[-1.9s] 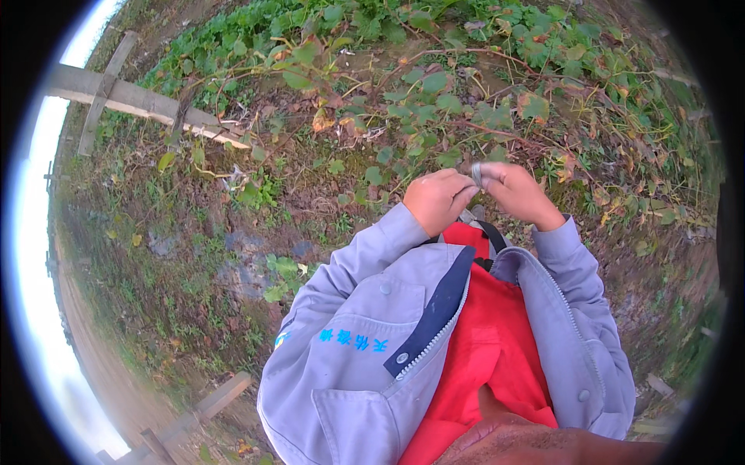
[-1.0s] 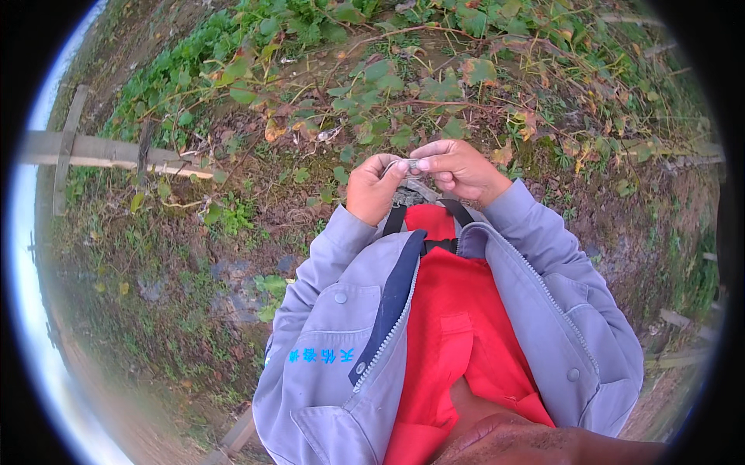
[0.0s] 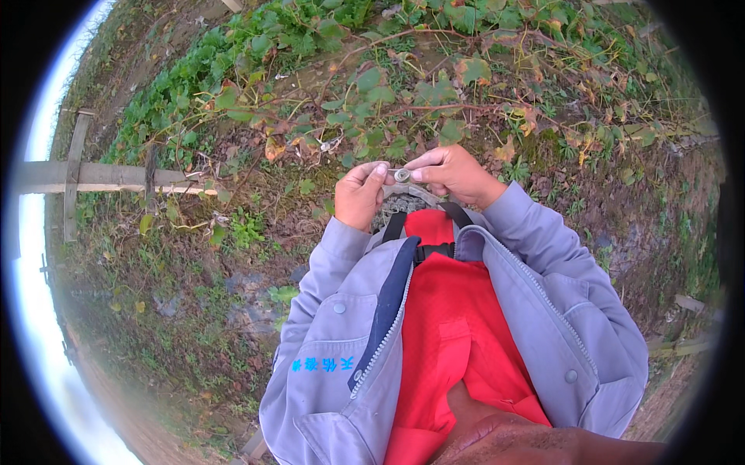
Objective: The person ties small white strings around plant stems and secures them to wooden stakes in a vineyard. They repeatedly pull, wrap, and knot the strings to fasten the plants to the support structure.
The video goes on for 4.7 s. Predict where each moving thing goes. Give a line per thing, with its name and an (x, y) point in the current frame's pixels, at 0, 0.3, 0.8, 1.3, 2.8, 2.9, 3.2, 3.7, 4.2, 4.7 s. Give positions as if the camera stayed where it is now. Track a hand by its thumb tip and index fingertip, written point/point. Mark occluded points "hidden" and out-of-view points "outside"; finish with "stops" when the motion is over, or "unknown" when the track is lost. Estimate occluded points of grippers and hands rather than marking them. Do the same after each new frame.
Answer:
small coil of white string: (402, 176) (398, 155) (401, 161) (406, 168) (409, 173) (409, 175) (401, 167) (422, 195) (386, 176) hidden
left hand: (383, 168)/(389, 167) (405, 181)/(405, 181) (409, 186)/(407, 181) (406, 188)/(405, 182) (406, 185)/(404, 179) (406, 185)/(403, 180) (408, 182)/(406, 185) (423, 200)/(421, 195) (385, 182)/(381, 173) (388, 209)/(390, 204)
right hand: (415, 174)/(405, 170) (412, 158)/(408, 153) (413, 168)/(406, 161) (416, 171)/(423, 168) (418, 182)/(425, 176) (420, 188)/(426, 182) (416, 168)/(426, 162) (435, 204)/(435, 199) (458, 169)/(456, 163) (487, 221)/(485, 220)

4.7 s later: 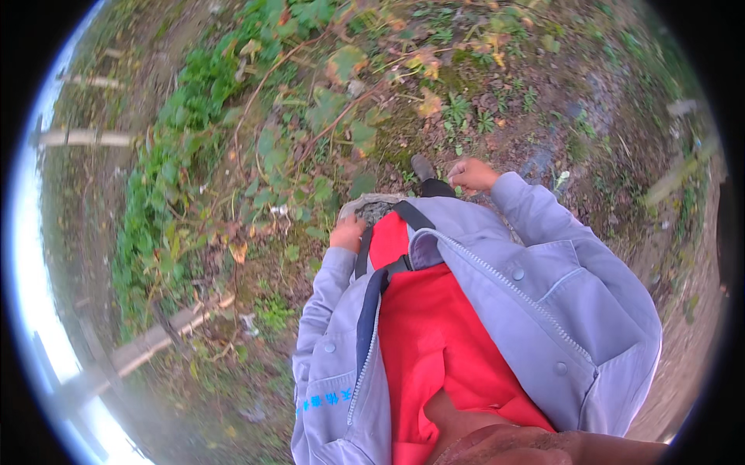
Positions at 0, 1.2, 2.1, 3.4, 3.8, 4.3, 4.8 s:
long white string: hidden outside outside outside outside (318, 18) (343, 66)
left hand: (362, 231)/(361, 225) (400, 180)/(398, 174) (409, 110)/(400, 107) (518, 193)/(518, 196) (516, 202)/(516, 205) (524, 153)/(517, 173) (529, 153)/(523, 174)
right hand: (451, 182)/(449, 181) (484, 152)/(486, 152) (488, 106)/(481, 104) (486, 95)/(486, 91) (462, 116)/(461, 113) (393, 75)/(393, 77) (355, 87)/(361, 81)

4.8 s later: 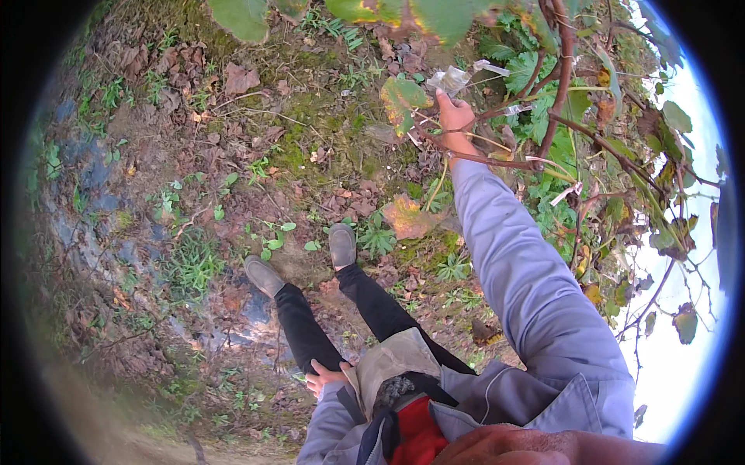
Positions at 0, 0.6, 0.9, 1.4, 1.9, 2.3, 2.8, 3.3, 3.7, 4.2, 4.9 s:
long white string: (480, 81) (484, 81) (484, 82) (486, 83) (486, 79) (485, 79) (486, 112) (507, 104) hidden hidden hidden
left hand: (342, 367)/(309, 361) (340, 367)/(307, 362) (341, 368)/(308, 362) (341, 368)/(308, 362) (340, 368)/(307, 362) (340, 369)/(307, 363) (340, 368)/(307, 362) (341, 368)/(308, 363) (340, 366)/(308, 361) (327, 343)/(289, 334) (320, 273)/(262, 204)
right hand: (438, 91)/(444, 103) (440, 93)/(445, 103) (439, 96)/(444, 105) (438, 103)/(440, 109) (449, 101)/(455, 101) (452, 97)/(455, 105) (442, 139)/(447, 138) (482, 104)/(472, 109) (476, 172)/(465, 183) (357, 319)/(357, 313) unknown

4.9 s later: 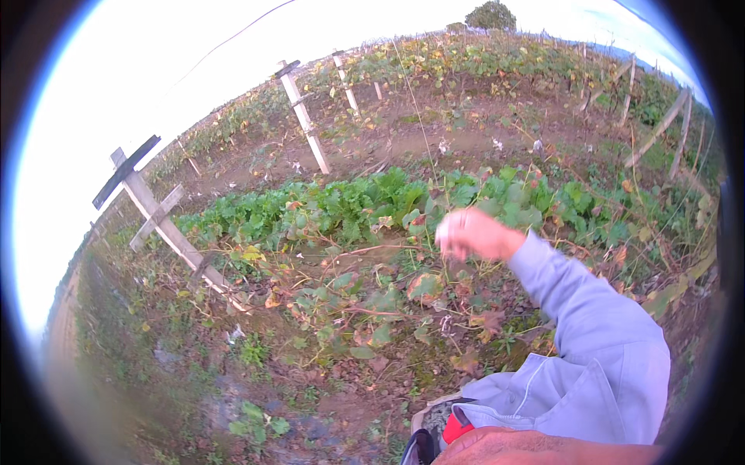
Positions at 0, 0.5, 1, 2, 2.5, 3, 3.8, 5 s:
long white string: (419, 122) (419, 122) (415, 99) (428, 111) (412, 194) (568, 238) (557, 362) (510, 332)
left hand: (418, 390)/(399, 385) (408, 334)/(389, 335) (408, 310)/(391, 315) (405, 314)/(392, 319) (371, 384)/(362, 387) (541, 308)/(526, 270) (565, 368)/(560, 356) (519, 366)/(517, 361)
right hand: (442, 237)/(438, 241) (390, 44)/(405, 35) (382, 21)/(384, 18) (400, 40)/(402, 48) (448, 153)/(437, 168) unknown

